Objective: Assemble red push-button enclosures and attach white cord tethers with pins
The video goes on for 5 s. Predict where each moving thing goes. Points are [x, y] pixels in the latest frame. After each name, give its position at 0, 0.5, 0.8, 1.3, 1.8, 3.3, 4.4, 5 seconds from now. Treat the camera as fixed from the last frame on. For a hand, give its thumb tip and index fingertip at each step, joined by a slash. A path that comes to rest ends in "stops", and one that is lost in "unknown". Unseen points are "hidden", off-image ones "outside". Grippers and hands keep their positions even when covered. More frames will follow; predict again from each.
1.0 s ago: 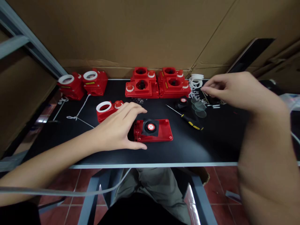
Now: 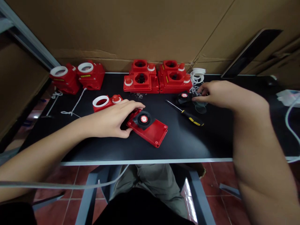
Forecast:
clear glass disc: [201, 101] [206, 92] [176, 122] [168, 137] [167, 119] [148, 117] stops
left hand: [130, 126]/[144, 110] [142, 132]/[137, 99] [152, 152]/[139, 105] [147, 134]/[145, 108] [144, 127]/[143, 113] [145, 128]/[145, 107] [145, 125]/[144, 104] [107, 118]/[108, 94]
right hand: [192, 99]/[198, 97] [199, 97]/[200, 92] [178, 130]/[169, 124] [169, 147]/[159, 143] [165, 129]/[152, 118] [148, 125]/[144, 114] [148, 126]/[145, 115] [173, 95]/[172, 115]

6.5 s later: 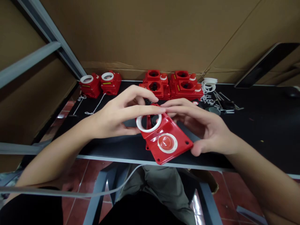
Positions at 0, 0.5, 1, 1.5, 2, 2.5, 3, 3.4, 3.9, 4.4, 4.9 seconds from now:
red enclosure cover with white ring: [163, 134] [161, 139] [169, 120] [165, 122] [164, 126] [163, 127] [161, 128] stops
left hand: [149, 132]/[166, 116] [149, 135]/[171, 128] [153, 163]/[160, 91] [156, 157]/[164, 100] [156, 156]/[167, 110] [156, 154]/[164, 113] [155, 153]/[162, 114] [152, 153]/[163, 112] [154, 154]/[163, 114] [154, 155]/[162, 117] [154, 156]/[162, 117]
right hand: [189, 160]/[165, 111] [176, 175]/[160, 114] [181, 149]/[172, 92] [172, 154]/[167, 97] [165, 147]/[158, 107] [164, 135]/[158, 112] [164, 134]/[157, 114] [163, 135]/[157, 116] stops

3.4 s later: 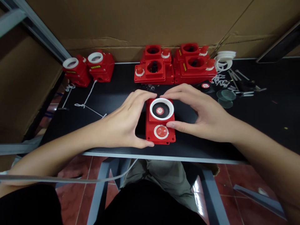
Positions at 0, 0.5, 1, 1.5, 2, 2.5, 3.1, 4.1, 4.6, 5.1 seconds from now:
red enclosure base: [158, 128] [158, 128] [158, 128] [158, 128] [158, 128] [158, 128] [158, 130] [154, 118] [154, 121] [153, 122]
black push button with red label: [160, 111] [160, 111] [160, 111] [160, 111] [160, 111] [160, 111] [160, 112] [149, 103] [149, 109] [148, 109]
clear glass disc: [161, 110] [161, 110] [161, 110] [161, 110] [161, 110] [161, 110] [160, 112] [149, 102] [149, 108] [148, 108]
red enclosure cover with white ring: [161, 121] [161, 121] [161, 121] [160, 121] [160, 121] [160, 122] [159, 123] [155, 110] [155, 112] [154, 113]
left hand: [152, 147]/[164, 100] [154, 149]/[163, 102] [154, 149]/[163, 105] [154, 151]/[163, 106] [152, 123]/[166, 109] [149, 132]/[164, 117] [152, 134]/[173, 130] [155, 120]/[161, 107] [151, 122]/[162, 108] [153, 125]/[159, 106]
right hand: [164, 127]/[156, 105] [164, 127]/[157, 105] [163, 127]/[157, 106] [161, 128]/[156, 107] [161, 129]/[151, 106] [161, 128]/[152, 111] [161, 126]/[157, 115] [155, 127]/[153, 106] [164, 129]/[150, 107] [161, 128]/[153, 106]

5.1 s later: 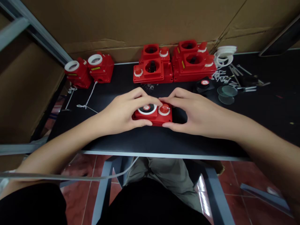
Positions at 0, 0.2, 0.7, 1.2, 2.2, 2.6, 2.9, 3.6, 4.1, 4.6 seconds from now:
black push button with red label: [147, 108] [145, 107] [144, 109] [144, 108] [145, 110] [145, 110] [145, 110] [141, 108] stops
clear glass disc: [147, 107] [145, 107] [144, 108] [144, 108] [145, 110] [145, 110] [145, 110] [141, 108] stops
small silver screw: hidden hidden hidden hidden [181, 99] [170, 121] [169, 123] [166, 121] stops
left hand: [152, 123]/[158, 105] [152, 125]/[153, 99] [152, 126]/[148, 107] [151, 125]/[150, 106] [151, 126]/[150, 109] [150, 126]/[150, 108] [150, 126]/[150, 108] [149, 125]/[146, 106] [146, 124]/[141, 107] [145, 123]/[140, 107]
right hand: [160, 126]/[152, 105] [160, 126]/[153, 103] [166, 127]/[156, 103] [229, 63]/[231, 72] [184, 98]/[184, 98] [171, 121]/[173, 126] [170, 124]/[173, 129] [167, 122]/[169, 127] [168, 119]/[168, 123] [168, 119]/[168, 123]

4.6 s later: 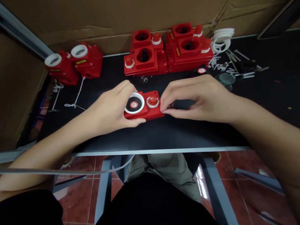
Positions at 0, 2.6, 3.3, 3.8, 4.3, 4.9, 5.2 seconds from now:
red enclosure base: [145, 114] [144, 113] [140, 110] [141, 110] [139, 111] stops
black push button with red label: [134, 105] [134, 103] [130, 97] [132, 97] [130, 97] stops
clear glass disc: [134, 104] [134, 103] [130, 96] [132, 97] [130, 96] stops
red enclosure cover with white ring: [144, 106] [143, 104] [140, 100] [140, 101] [138, 101] stops
small silver screw: [162, 112] [160, 109] [157, 106] [158, 105] [156, 106] stops
left hand: [141, 119]/[134, 102] [139, 119]/[133, 100] [138, 114]/[133, 97] [137, 114]/[133, 97] [136, 113]/[135, 95] stops
right hand: [164, 113]/[164, 118] [211, 76]/[206, 26] unknown

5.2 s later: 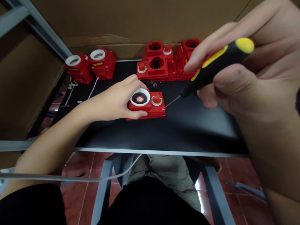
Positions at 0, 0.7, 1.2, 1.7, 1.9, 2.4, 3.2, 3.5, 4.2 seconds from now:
red enclosure base: [147, 113] [148, 112] [146, 111] [146, 112] [145, 112] [144, 114] [142, 111] [144, 113] [140, 107]
black push button with red label: [140, 99] [141, 101] [139, 104] [140, 106] [139, 107] [138, 112] [135, 108] [137, 109] [133, 98]
clear glass disc: [140, 98] [141, 101] [139, 104] [140, 106] [139, 107] [138, 112] [135, 108] [137, 109] [133, 98]
red enclosure cover with white ring: [147, 104] [147, 104] [146, 105] [147, 107] [146, 107] [145, 111] [143, 108] [145, 109] [140, 100]
small silver screw: [164, 109] [164, 110] [162, 113] [162, 114] [161, 115] [161, 118] [158, 115] [159, 116] [153, 107]
black and yellow screwdriver: [204, 75] [205, 63] [204, 64] [202, 69] [200, 56] [205, 59] [197, 53] [198, 73] [158, 56]
left hand: [145, 115]/[146, 97] [144, 116]/[146, 97] [142, 117]/[144, 100] [141, 119]/[144, 101] [140, 119]/[144, 101] [139, 124]/[144, 103] [136, 118]/[141, 102] [136, 120]/[142, 103] [134, 111]/[136, 95]
right hand: [211, 72]/[220, 53] [222, 62]/[214, 49] [230, 69]/[212, 39] [221, 76]/[203, 55] unknown

